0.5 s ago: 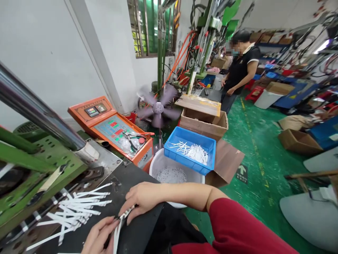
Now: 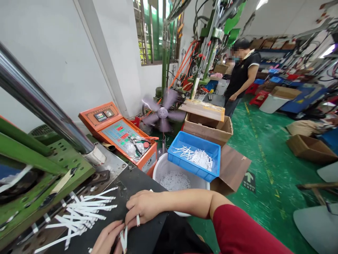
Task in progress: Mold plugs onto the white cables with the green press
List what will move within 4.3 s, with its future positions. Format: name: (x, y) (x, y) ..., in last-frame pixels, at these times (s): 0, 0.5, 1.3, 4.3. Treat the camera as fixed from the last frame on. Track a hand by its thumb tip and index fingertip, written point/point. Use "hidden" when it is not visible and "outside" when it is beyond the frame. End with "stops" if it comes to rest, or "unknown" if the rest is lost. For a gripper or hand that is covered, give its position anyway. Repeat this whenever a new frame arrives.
slotted metal jig bar: (132, 218) (135, 215) (131, 238) (131, 238)
slotted metal jig bar: hidden hidden (11, 232) (123, 225)
short white cable: (138, 219) (139, 221) (140, 225) (136, 244)
right hand: (127, 235)/(127, 225) (139, 219)/(133, 214) (137, 233)/(139, 238) unknown

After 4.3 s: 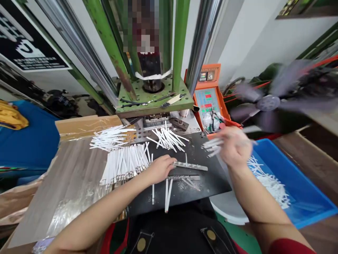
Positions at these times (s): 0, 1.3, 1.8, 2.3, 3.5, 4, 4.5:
slotted metal jig bar: (184, 177) (169, 159) (163, 138) (159, 122) (158, 120) hidden hidden
short white cable: (166, 195) (152, 161) hidden hidden hidden hidden hidden
short white cable: (170, 194) (155, 161) hidden hidden hidden hidden hidden
left hand: (174, 165)/(179, 162) (148, 154)/(152, 152) unknown

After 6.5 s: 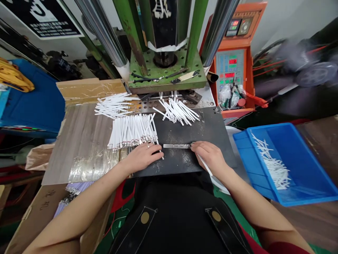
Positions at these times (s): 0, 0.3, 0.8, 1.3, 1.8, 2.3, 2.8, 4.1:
slotted metal jig bar: (178, 146) (179, 147) (189, 147) (183, 155) (173, 158) (176, 156) (177, 156) (174, 157)
short white cable: (206, 167) (198, 158) (197, 159) (183, 171) stops
short white cable: (161, 152) (161, 141) (179, 148) (174, 170) (170, 173) stops
short white cable: hidden (157, 128) (157, 128) (157, 126) (185, 134) (199, 169) (192, 165) (192, 172)
short white cable: hidden hidden hidden hidden hidden (163, 137) (151, 168) (166, 171)
left hand: (158, 154)/(162, 154) (164, 161)/(166, 159) (182, 146)/(185, 148) (170, 160)/(172, 161) (149, 146)/(160, 143) (162, 157)/(166, 151) (161, 161)/(163, 165) (158, 100)/(164, 96)
right hand: (195, 151)/(190, 152) (195, 149)/(190, 148) (198, 148)/(192, 145) (168, 138)/(167, 135) (197, 143)/(193, 143) (189, 158)/(184, 161) (191, 157)/(187, 151) (183, 97)/(182, 93)

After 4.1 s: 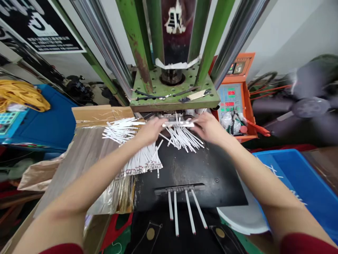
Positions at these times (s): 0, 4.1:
slotted metal jig bar: (178, 124) (190, 190)
left hand: (163, 126)/(169, 122) (142, 215)/(145, 216)
right hand: (188, 125)/(187, 121) (213, 207)/(211, 211)

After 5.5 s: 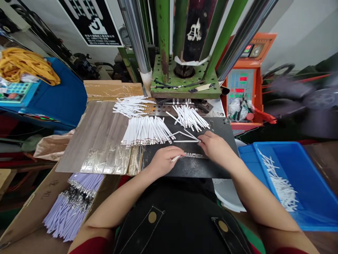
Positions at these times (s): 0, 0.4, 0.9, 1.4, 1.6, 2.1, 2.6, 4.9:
short white cable: (176, 158) (184, 158) (186, 163) stops
short white cable: hidden hidden hidden (161, 138) (156, 150) (175, 158) (182, 164) (180, 169)
short white cable: (186, 141) (196, 143) (208, 143) (201, 145) (203, 147) (221, 157) (198, 166) (198, 168)
left hand: (181, 154)/(185, 157) (185, 154)/(187, 157) (177, 149)/(184, 150) (171, 139)/(174, 138) (165, 143)/(164, 135) (179, 154)/(181, 157) (176, 154)/(179, 158) (176, 106)/(179, 104)
right hand: (200, 144)/(198, 143) (209, 142)/(207, 143) (218, 143)/(214, 143) (218, 147)/(215, 148) (214, 148)/(212, 146) (209, 153)/(205, 153) (199, 156)/(194, 157) (196, 107)/(197, 102)

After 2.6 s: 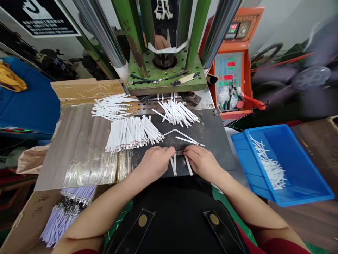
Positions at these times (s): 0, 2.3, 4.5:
slotted metal jig bar: (180, 152) (178, 153) (167, 94)
slotted metal jig bar: hidden (175, 102) (201, 142)
left hand: (166, 155)/(169, 159) (161, 103)/(165, 100) (156, 95)/(161, 83)
right hand: (189, 155)/(184, 156) (182, 103)/(183, 96) (178, 88)/(170, 82)

